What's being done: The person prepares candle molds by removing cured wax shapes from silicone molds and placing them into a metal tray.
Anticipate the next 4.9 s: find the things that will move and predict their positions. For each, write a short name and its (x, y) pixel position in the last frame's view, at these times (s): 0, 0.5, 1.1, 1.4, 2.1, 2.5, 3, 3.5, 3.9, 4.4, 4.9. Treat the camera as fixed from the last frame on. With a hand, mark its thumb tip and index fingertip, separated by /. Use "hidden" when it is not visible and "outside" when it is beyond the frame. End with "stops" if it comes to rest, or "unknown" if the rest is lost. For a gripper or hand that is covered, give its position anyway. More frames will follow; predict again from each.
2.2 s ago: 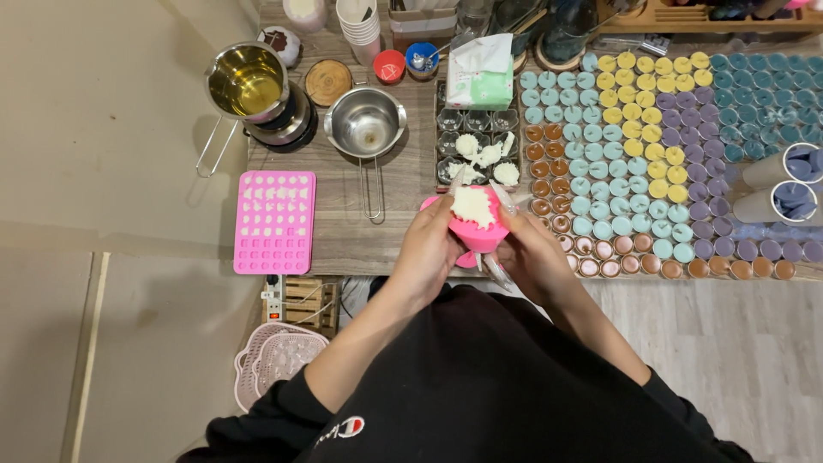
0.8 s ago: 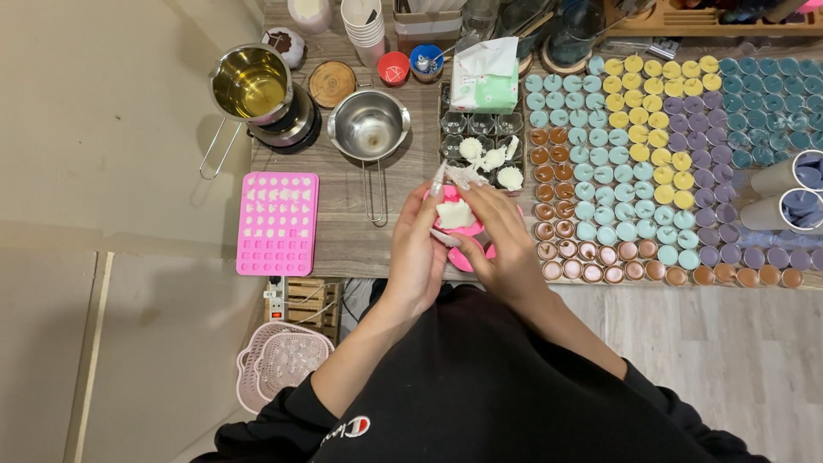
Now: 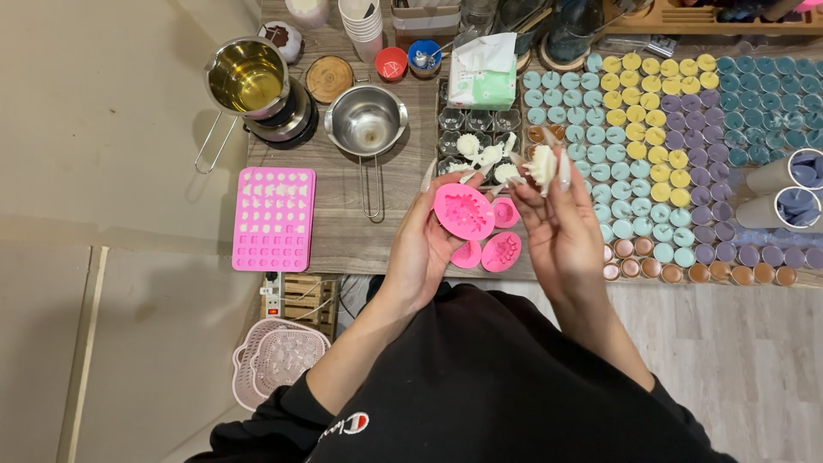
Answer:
pink oval silicone conch mold: (463, 211) (460, 210) (457, 208) (461, 210) (461, 213) (463, 212) (442, 206) (433, 219) (427, 210) (434, 199) (459, 206)
white wax conch shell: (541, 167) (539, 180) (534, 188) (532, 190) (527, 195) (525, 195) (531, 195) (542, 163) (527, 152) stops
left hand: (427, 186)/(461, 174) (425, 187)/(454, 174) (420, 188)/(452, 169) (431, 194)/(445, 168) (433, 198)/(445, 172) (436, 198)/(444, 173) (411, 192)/(424, 169) (404, 202)/(415, 179) (390, 195)/(413, 173) (405, 184)/(417, 161) (429, 182)/(450, 158)
right hand: (563, 183)/(554, 152) (565, 179)/(518, 164) (561, 184)/(513, 173) (559, 186)/(518, 181) (553, 190)/(515, 185) (550, 190)/(513, 184) (543, 194)/(531, 195) (543, 163)/(546, 162) (530, 163)/(538, 152) (519, 164)/(507, 151) (458, 238)/(445, 216)

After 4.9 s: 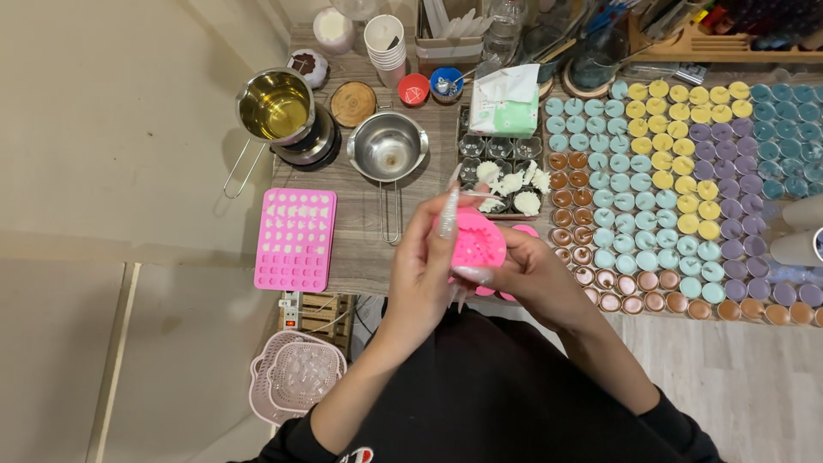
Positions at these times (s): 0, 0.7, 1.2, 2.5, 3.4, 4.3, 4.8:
pink oval silicone conch mold: (476, 242) (484, 235) (473, 223) (344, 234) (282, 219) (233, 193) (234, 198)
left hand: (446, 222)/(468, 197) (462, 190)/(500, 205) (453, 194)/(473, 178) (322, 282)/(287, 180) (246, 263)/(197, 162) (248, 233)/(149, 128) (241, 234)/(150, 135)
right hand: (474, 272)/(462, 248) (487, 264)/(469, 233) (485, 250)/(466, 213) (406, 221)/(392, 208) (339, 214)/(333, 197) (285, 226)/(286, 177) (285, 227)/(290, 182)

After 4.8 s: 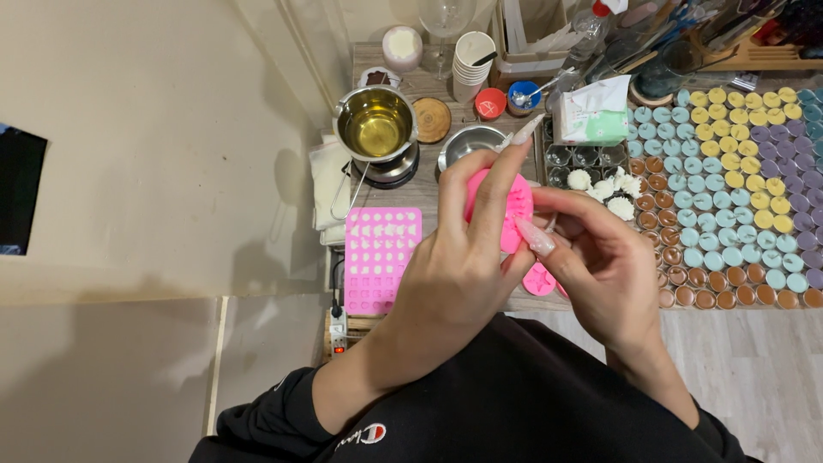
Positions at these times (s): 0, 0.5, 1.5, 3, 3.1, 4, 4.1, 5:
pink oval silicone conch mold: (503, 210) (500, 221) (508, 239) (529, 250) (527, 248) (507, 243) (503, 241) (524, 211)
left hand: (529, 245)/(520, 146) (526, 246)/(511, 147) (530, 256)/(522, 170) (555, 257)/(525, 169) (549, 262)/(517, 169) (548, 274)/(497, 170) (545, 279)/(496, 171) (528, 306)/(470, 189)
right hand: (530, 237)/(529, 193) (550, 252)/(537, 199) (540, 255)/(533, 208) (593, 240)/(603, 175) (625, 236)/(614, 181) (612, 242)/(550, 196) (608, 268)/(536, 232) (536, 229)/(486, 228)

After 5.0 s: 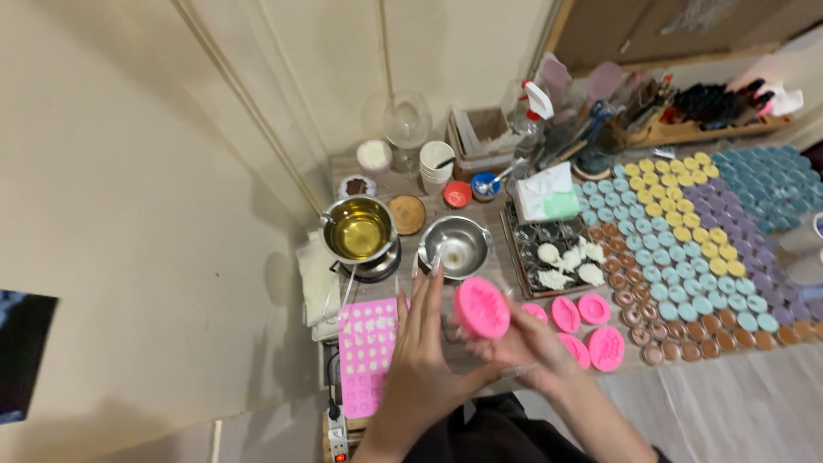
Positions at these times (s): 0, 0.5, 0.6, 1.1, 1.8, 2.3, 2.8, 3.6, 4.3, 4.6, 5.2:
pink oval silicone conch mold: (481, 309) (414, 67) (400, 78) (434, 68) (507, 348) (485, 317) (473, 311) (482, 309) stops
white wax conch shell: (593, 252) (593, 252) (593, 252) (593, 252) (593, 252) (593, 252) (593, 252) (598, 224) (614, 236) (610, 241) (606, 251)
white wax spiky shell: (554, 279) (554, 279) (554, 279) (554, 279) (554, 279) (554, 279) (554, 279) (554, 279) (554, 279) (549, 255) (546, 257)
left hand: (511, 371)/(439, 274) (417, 332)/(354, 276) (407, 322)/(333, 273) (381, 307)/(331, 269) (459, 304)/(462, 269) (461, 313)/(462, 280) (466, 314)/(468, 279) (558, 283)/(560, 263) (562, 259)/(542, 234) (560, 263)/(540, 237) (561, 260)/(540, 244)
right hand: (505, 292)/(462, 297) (410, 81)/(428, 48) (399, 94)/(403, 47) (432, 61)/(434, 58) (519, 338)/(506, 354) (484, 323)/(475, 323) (476, 320)/(487, 322) (583, 229)/(604, 215) (609, 245)/(611, 237) (606, 250)/(603, 241) (611, 253)/(603, 247)

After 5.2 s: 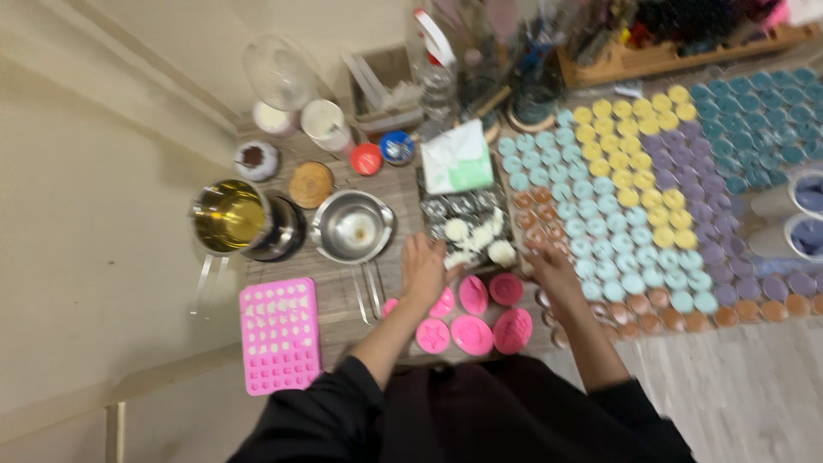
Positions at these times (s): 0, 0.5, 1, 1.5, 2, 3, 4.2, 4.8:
white wax conch shell: (517, 257) (512, 265) (318, 111) (225, 48) (223, 86) hidden hidden hidden
white wax spiky shell: (457, 260) (460, 266) (289, 148) (207, 65) (225, 58) (261, 86) (261, 86) hidden
white wax scallop shell: (502, 252) (502, 252) (502, 252) (502, 252) (502, 252) (488, 242) (420, 195) (217, 76)
left hand: (462, 269)/(442, 249) (458, 273)/(441, 271) (249, 159)/(253, 151) (170, 62)/(165, 59) (206, 55)/(191, 41) (200, 200)/(174, 168) (78, 241)/(60, 221) (87, 255)/(73, 236)
right hand: (528, 256)/(526, 246) (523, 255)/(519, 248) (332, 125)/(333, 104) (232, 61)/(229, 42) (319, 106)/(326, 89) (474, 254)/(492, 221) (423, 186)/(421, 174) (220, 54)/(210, 22)

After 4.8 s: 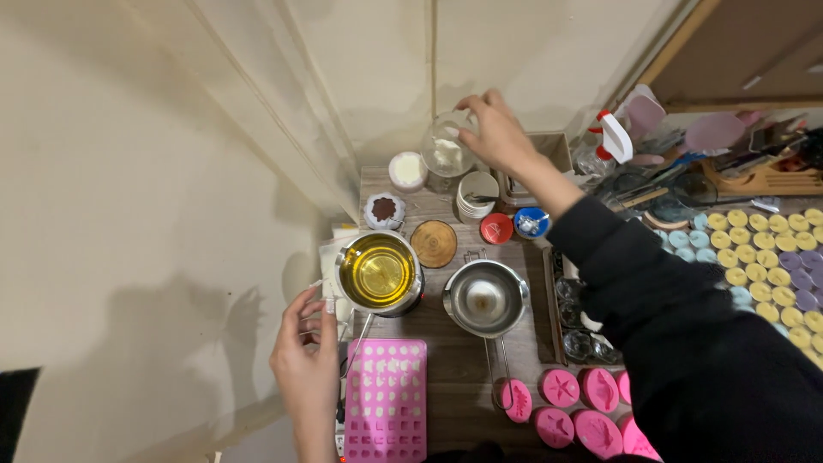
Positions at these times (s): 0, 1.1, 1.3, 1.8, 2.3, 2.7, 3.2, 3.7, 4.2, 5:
white wax round shell: hidden (579, 299) (585, 296) (458, 124) (437, 128) stops
white wax seahorse: (633, 312) (633, 312) (633, 312) (633, 312) (633, 312) (633, 312) (632, 303) (681, 320) (716, 337) hidden
white wax starfish: (605, 336) (605, 336) (605, 336) (605, 336) (605, 336) (605, 336) (602, 328) (604, 327) (634, 317) hidden
left hand: (329, 313)/(314, 290) (484, 313)/(478, 282) (452, 318)/(443, 286) (382, 325)/(373, 297) (371, 315)/(361, 287) (574, 342)/(567, 311) (599, 340)/(604, 312) (598, 332)/(598, 318) (625, 330)/(614, 319) (455, 127)/(436, 103)
right hand: (460, 134)/(461, 105) (580, 308)/(600, 301) (587, 301)/(602, 296) (458, 133)/(470, 119) (599, 200)/(604, 197) (629, 316)/(649, 313) (617, 304)/(631, 305) (691, 331)/(683, 328) (728, 339)/(710, 345) (606, 318)/(627, 321)

